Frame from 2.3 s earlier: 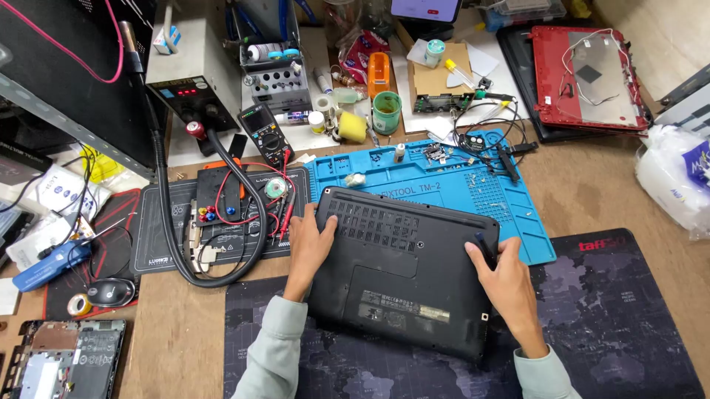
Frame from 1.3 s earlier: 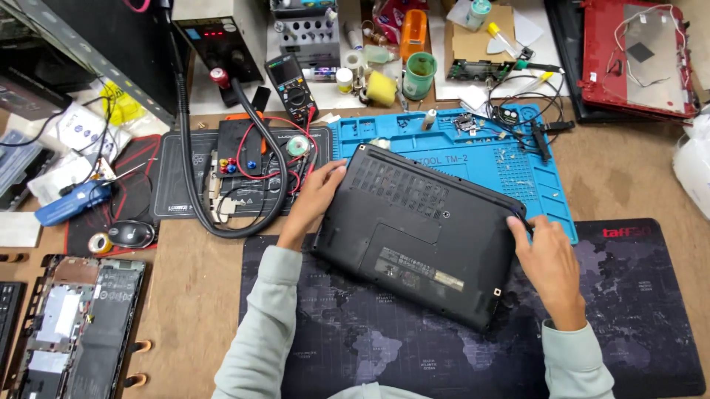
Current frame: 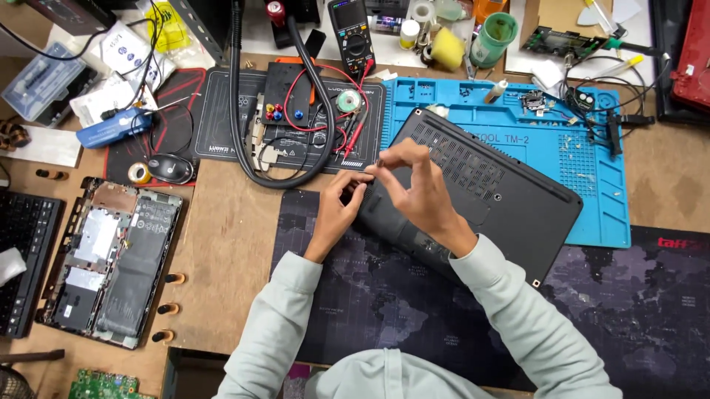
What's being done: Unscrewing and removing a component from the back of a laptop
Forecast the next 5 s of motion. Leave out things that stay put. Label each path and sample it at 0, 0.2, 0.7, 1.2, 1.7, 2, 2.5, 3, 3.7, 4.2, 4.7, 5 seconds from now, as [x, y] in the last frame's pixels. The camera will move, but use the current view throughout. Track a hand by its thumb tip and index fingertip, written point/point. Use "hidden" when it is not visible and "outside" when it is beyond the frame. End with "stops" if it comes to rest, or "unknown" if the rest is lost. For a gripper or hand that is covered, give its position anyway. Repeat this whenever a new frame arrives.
dark blue precision screwdriver: [377, 165] [380, 163] [367, 189] [361, 192] [348, 196] [350, 193] [351, 196] [351, 194] [352, 199] [351, 195] [351, 202] [356, 199]
left hand: [364, 184]/[373, 176] [354, 181]/[369, 173] [343, 198]/[359, 192] [350, 205]/[359, 201] [343, 205]/[356, 202] [333, 203]/[348, 200] [328, 205]/[343, 199] [330, 205]/[344, 202] [340, 208]/[350, 210] stops
right hand: [374, 169]/[389, 155] [379, 166]/[397, 149] [367, 193]/[378, 178] [348, 197]/[364, 183] [347, 200]/[347, 188] [351, 197]/[347, 186] [352, 201]/[360, 193] [347, 206]/[351, 192] [354, 205]/[359, 195] [349, 203]/[349, 191] [351, 207]/[353, 197] [350, 204]/[347, 189]

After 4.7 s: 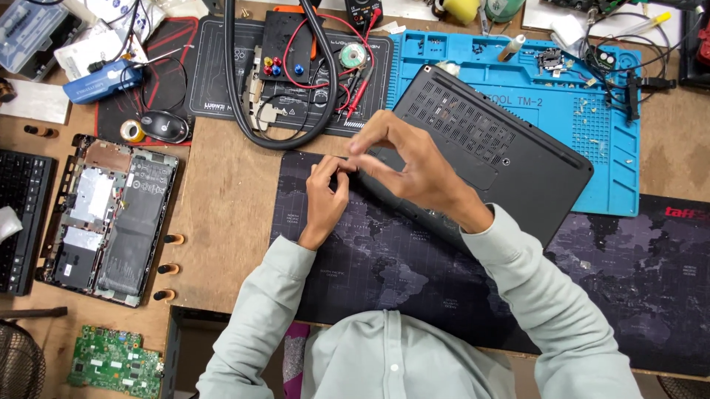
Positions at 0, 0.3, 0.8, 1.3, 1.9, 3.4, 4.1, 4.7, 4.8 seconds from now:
dark blue precision screwdriver: [355, 155] [360, 152] [357, 160] [363, 147] [428, 120] [525, 121] [643, 135] outside outside
left hand: [343, 170]/[355, 173] [344, 170]/[357, 173] [343, 171]/[355, 174] [346, 169]/[358, 170] [355, 162]/[357, 171] [404, 44]/[427, 37] [565, 132]/[592, 129] [589, 163]/[621, 166] [591, 161]/[622, 164]
right hand: [355, 161]/[357, 150] [354, 158]/[351, 140] [352, 162]/[352, 149] [365, 147]/[362, 127] [437, 121]/[452, 102] [532, 124]/[551, 109] [653, 137]/[701, 130] outside outside

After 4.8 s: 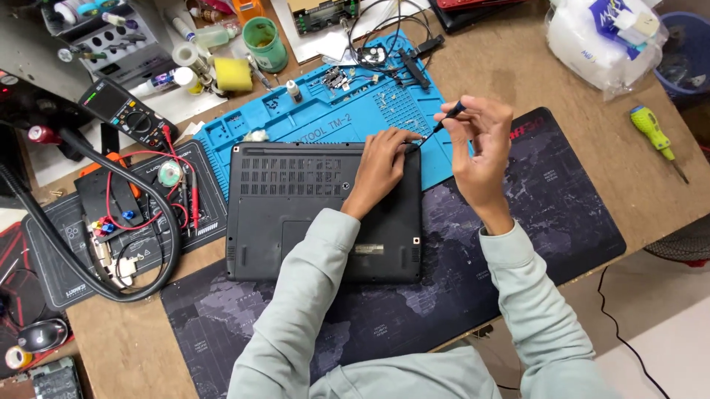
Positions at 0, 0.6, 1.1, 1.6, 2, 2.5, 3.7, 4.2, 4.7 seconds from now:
dark blue precision screwdriver: [442, 124] [428, 119] [425, 120] [432, 119] [431, 120] [422, 123] stops
left hand: [403, 149]/[422, 141] [408, 153]/[416, 147] [408, 153]/[414, 148] [407, 152]/[415, 147] [407, 152]/[414, 148] [406, 151]/[414, 147] [406, 155]/[412, 132] [403, 155]/[411, 132] [403, 156]/[413, 137]
right hand: [448, 118]/[466, 100] [428, 100]/[443, 90] [428, 100]/[438, 94] [439, 103]/[460, 92] [429, 111]/[460, 92] [420, 110]/[445, 99] [424, 103]/[438, 93] [415, 115]/[444, 97] [429, 103]/[448, 93]

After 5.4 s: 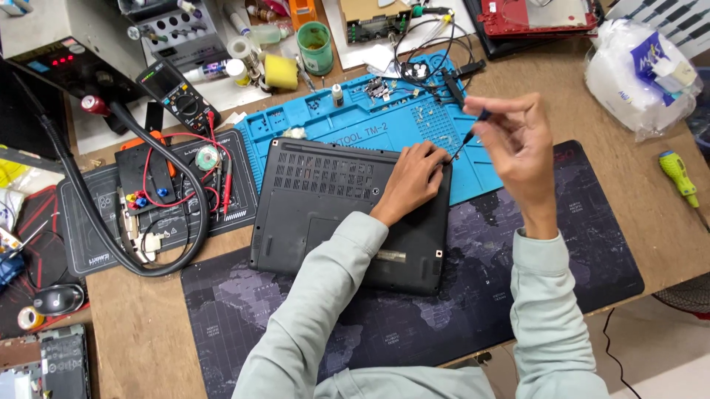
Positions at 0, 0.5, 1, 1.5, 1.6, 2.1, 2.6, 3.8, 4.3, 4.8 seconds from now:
dark blue precision screwdriver: [470, 133] [472, 135] [478, 139] [476, 137] [476, 138] [476, 138] [475, 141] [465, 133] [502, 119] [452, 153]
left hand: [440, 168]/[447, 165] [440, 168]/[446, 163] [443, 172]/[448, 164] [443, 171]/[448, 162] [444, 171]/[449, 162] [444, 172]/[447, 162] [444, 172]/[447, 163] [447, 167]/[447, 162] [443, 156]/[442, 159] [436, 148]/[429, 146]
right hand: [470, 122]/[489, 109] [480, 122]/[497, 112] [476, 127]/[509, 117] [484, 126]/[500, 115] [471, 129]/[499, 118] [475, 125]/[502, 117] [477, 127]/[505, 122] [468, 125]/[481, 102] [498, 114]/[503, 90] [437, 143]/[440, 127]

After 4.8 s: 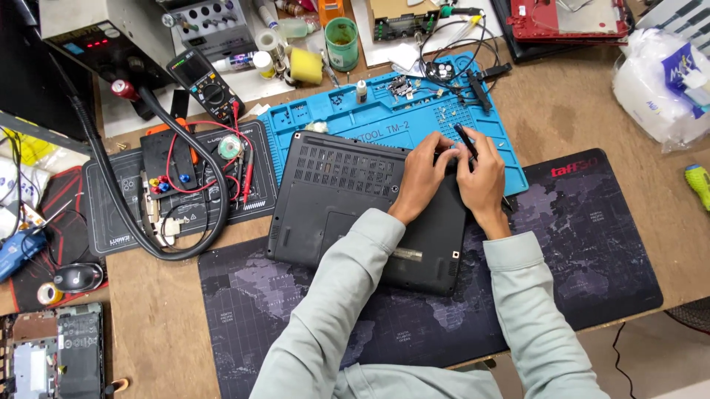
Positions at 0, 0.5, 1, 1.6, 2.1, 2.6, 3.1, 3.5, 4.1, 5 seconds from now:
dark blue precision screwdriver: [475, 154] [472, 154] [469, 150] [468, 148] [468, 150] [468, 148] [440, 119] [413, 125] stops
left hand: [458, 148]/[452, 146] [383, 152]/[388, 149] [269, 117]/[274, 113] [277, 119]/[281, 117] [264, 127]/[276, 126] [328, 121]/[321, 123] [382, 160]/[368, 133] [381, 160]/[365, 133] [380, 159]/[364, 134] [383, 159]/[355, 126]
right hand: [461, 143]/[463, 127] [460, 145]/[461, 131] [459, 145]/[461, 132] [457, 145]/[460, 131] [456, 145]/[460, 132] [461, 143]/[458, 128] [443, 119]/[471, 96] [419, 116]/[433, 98] [421, 108]/[436, 86] [410, 112]/[431, 92]

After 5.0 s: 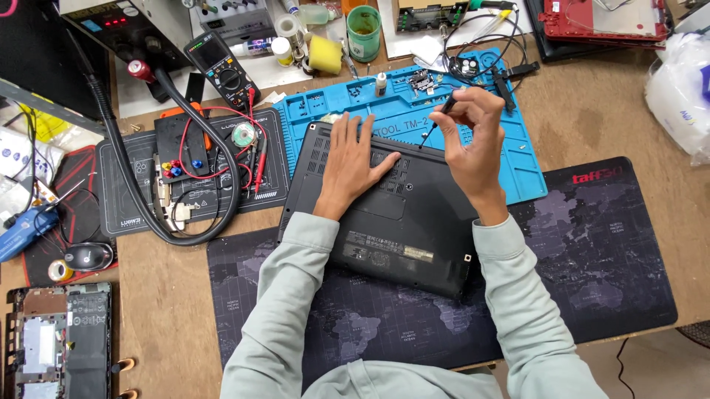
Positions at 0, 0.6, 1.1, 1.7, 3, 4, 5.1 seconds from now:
dark blue precision screwdriver: [438, 120] [380, 114] [365, 116] [361, 110] [362, 104] stops
left hand: [400, 156]/[374, 121] [380, 143]/[365, 131] stops
right hand: [435, 110]/[460, 91] [387, 106]/[400, 87] [364, 104]/[376, 90] [364, 92]/[371, 83] [351, 102]/[363, 94] [354, 99]/[371, 82] [364, 95]/[369, 83]

